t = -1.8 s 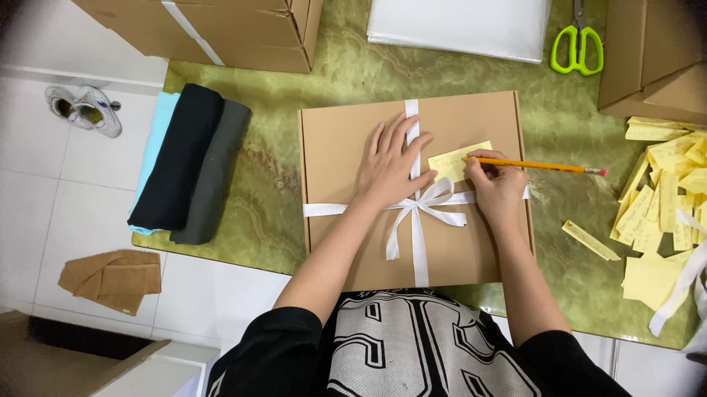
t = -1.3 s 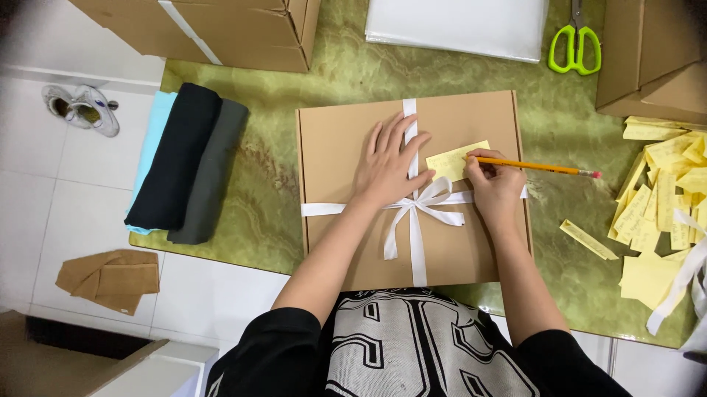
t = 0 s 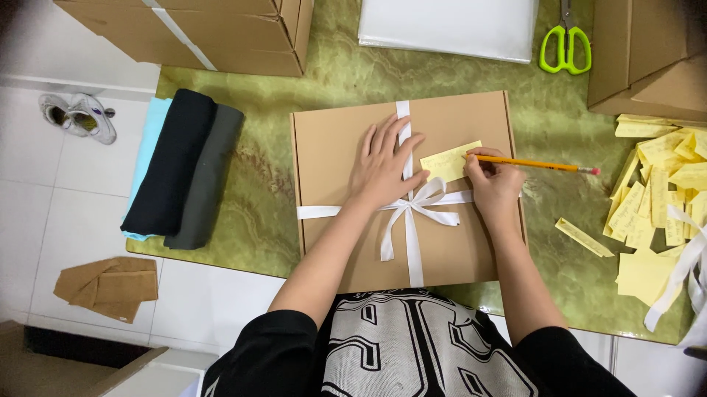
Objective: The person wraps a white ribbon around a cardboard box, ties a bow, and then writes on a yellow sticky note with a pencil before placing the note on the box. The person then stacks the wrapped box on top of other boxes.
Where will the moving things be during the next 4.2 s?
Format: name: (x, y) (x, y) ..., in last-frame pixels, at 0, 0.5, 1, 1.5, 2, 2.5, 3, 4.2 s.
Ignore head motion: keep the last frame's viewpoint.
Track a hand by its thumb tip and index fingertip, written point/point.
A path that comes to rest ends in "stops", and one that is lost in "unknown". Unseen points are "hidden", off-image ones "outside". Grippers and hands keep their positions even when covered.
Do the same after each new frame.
orange pencil: (531, 163) (533, 163) (533, 163) (537, 162) (540, 162) (552, 164) (589, 194) (575, 187)
left hand: (426, 174)/(421, 137) (426, 174)/(421, 137) (426, 174)/(421, 137) (426, 173)/(421, 137) (426, 173)/(421, 136) (427, 174)/(422, 136) (427, 176)/(424, 139) (407, 149)/(402, 127)
right hand: (471, 158)/(468, 156) (475, 157)/(472, 154) (476, 157)/(474, 154) (478, 157)/(476, 154) (480, 156)/(478, 153) (487, 152)/(483, 149) (568, 210)/(561, 219) (471, 155)/(483, 150)

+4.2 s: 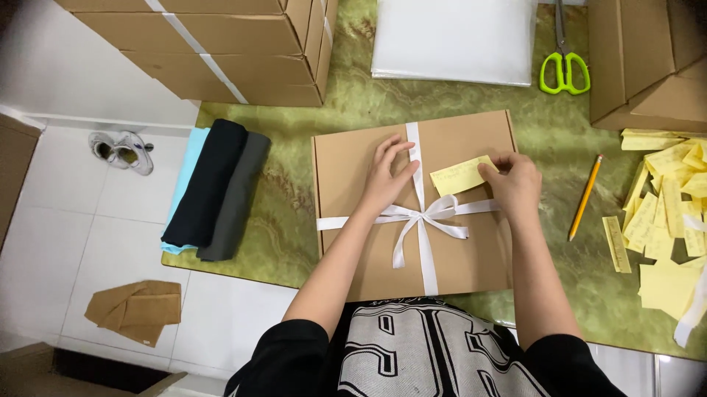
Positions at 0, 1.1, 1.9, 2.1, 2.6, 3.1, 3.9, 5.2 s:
yellow sticky note: (462, 175) (467, 176) (445, 184) (430, 194) (424, 195) (428, 194) (432, 198) outside
cardboard box with white ribbon bow: (420, 207) (420, 207) (420, 207) (420, 207) (420, 207) (420, 207) (425, 207) outside
left hand: (419, 164)/(413, 145) (445, 173)/(442, 170) (420, 156)/(419, 145) (419, 160)/(415, 146) (404, 201)/(399, 160) (405, 200)/(398, 160) (337, 224)/(300, 218) outside
right hand: (481, 169)/(492, 165) (491, 169)/(504, 160) (469, 175)/(470, 168) (452, 182)/(451, 174) (437, 182)/(445, 159) (451, 187)/(462, 156) (526, 236)/(539, 219) outside

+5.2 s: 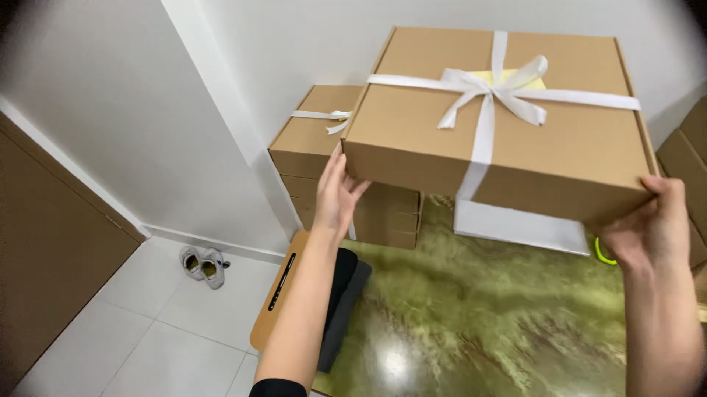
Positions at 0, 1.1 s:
yellow sticky note: (508, 81) (350, 77)
cardboard box with white ribbon bow: (495, 116) (356, 98)
left hand: (340, 159)/(344, 144) (321, 157)/(288, 135)
right hand: (644, 182)/(624, 153) (400, 158)/(429, 134)

